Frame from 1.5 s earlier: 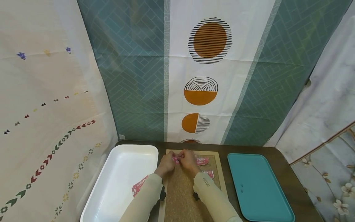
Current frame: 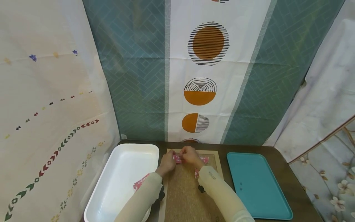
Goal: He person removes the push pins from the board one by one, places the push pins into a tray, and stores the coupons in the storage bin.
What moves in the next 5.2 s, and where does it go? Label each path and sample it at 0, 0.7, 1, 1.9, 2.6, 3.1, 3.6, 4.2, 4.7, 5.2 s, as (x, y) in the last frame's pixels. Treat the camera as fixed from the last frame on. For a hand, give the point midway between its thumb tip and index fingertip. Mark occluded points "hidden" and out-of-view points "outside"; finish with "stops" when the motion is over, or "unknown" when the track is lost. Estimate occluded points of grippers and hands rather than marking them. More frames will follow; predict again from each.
pink coupon: (177, 159) (179, 155) (180, 154) (174, 151) (168, 151) (165, 154) (162, 156) (156, 159) (151, 164) (148, 170)
small push pin: (181, 154) (183, 154) (185, 154) (193, 154) (201, 155) (206, 156) (211, 158) (217, 162) (222, 165) (227, 168)
left hand: (174, 158) (175, 153) (175, 152) (167, 149) (162, 150) (159, 152) (155, 155) (148, 158) (142, 164) (139, 170)
right hand: (179, 156) (181, 156) (183, 156) (192, 155) (201, 157) (205, 157) (209, 159) (216, 161) (221, 165) (226, 168)

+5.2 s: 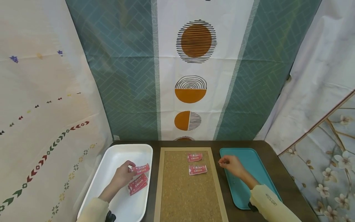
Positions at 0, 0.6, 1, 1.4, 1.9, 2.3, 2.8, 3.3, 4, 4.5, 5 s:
pink coupon: (141, 170) (139, 177) (139, 179) stops
small push pin: (220, 163) (227, 167) (229, 171) (230, 174) (231, 176) hidden hidden hidden (232, 176) stops
left hand: (133, 170) (132, 176) (132, 179) (131, 178) (132, 176) (137, 168) (153, 162) (166, 162) (179, 166) (185, 165) (189, 167)
right hand: (218, 164) (225, 167) (227, 171) (228, 174) (228, 176) (225, 171) (215, 166) (207, 165) (198, 166) (196, 167) (194, 168)

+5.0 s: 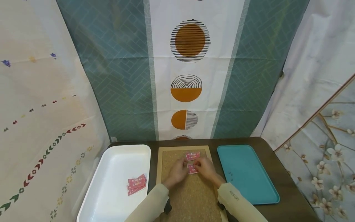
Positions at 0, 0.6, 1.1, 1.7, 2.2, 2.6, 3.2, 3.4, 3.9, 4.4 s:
pink coupon: (192, 169) (193, 169) (194, 168) (193, 168) (193, 168) (193, 168) (192, 167) (190, 167) (187, 163) (181, 159)
small push pin: (194, 165) (194, 164) (194, 163) (194, 163) (195, 164) (195, 163) (195, 162) (197, 162) (200, 162) (204, 162)
left hand: (187, 165) (188, 166) (190, 166) (189, 167) (189, 167) (189, 167) (185, 164) (183, 164) (180, 161) (173, 157)
right hand: (192, 167) (193, 166) (193, 165) (193, 166) (193, 166) (193, 165) (194, 163) (194, 163) (198, 163) (202, 163)

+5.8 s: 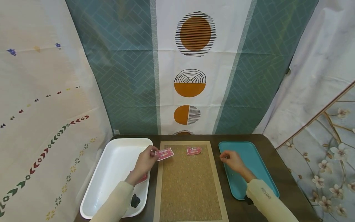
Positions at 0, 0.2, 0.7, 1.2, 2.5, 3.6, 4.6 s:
pink coupon: (164, 154) (161, 155) (149, 158) (141, 164) (140, 168) stops
small push pin: (221, 158) (223, 159) (226, 162) (226, 164) hidden hidden hidden
left hand: (156, 154) (153, 155) (140, 159) (132, 166) (136, 159) (169, 150) (182, 150)
right hand: (219, 158) (222, 159) (225, 162) (225, 164) (221, 158) (204, 152) (196, 149)

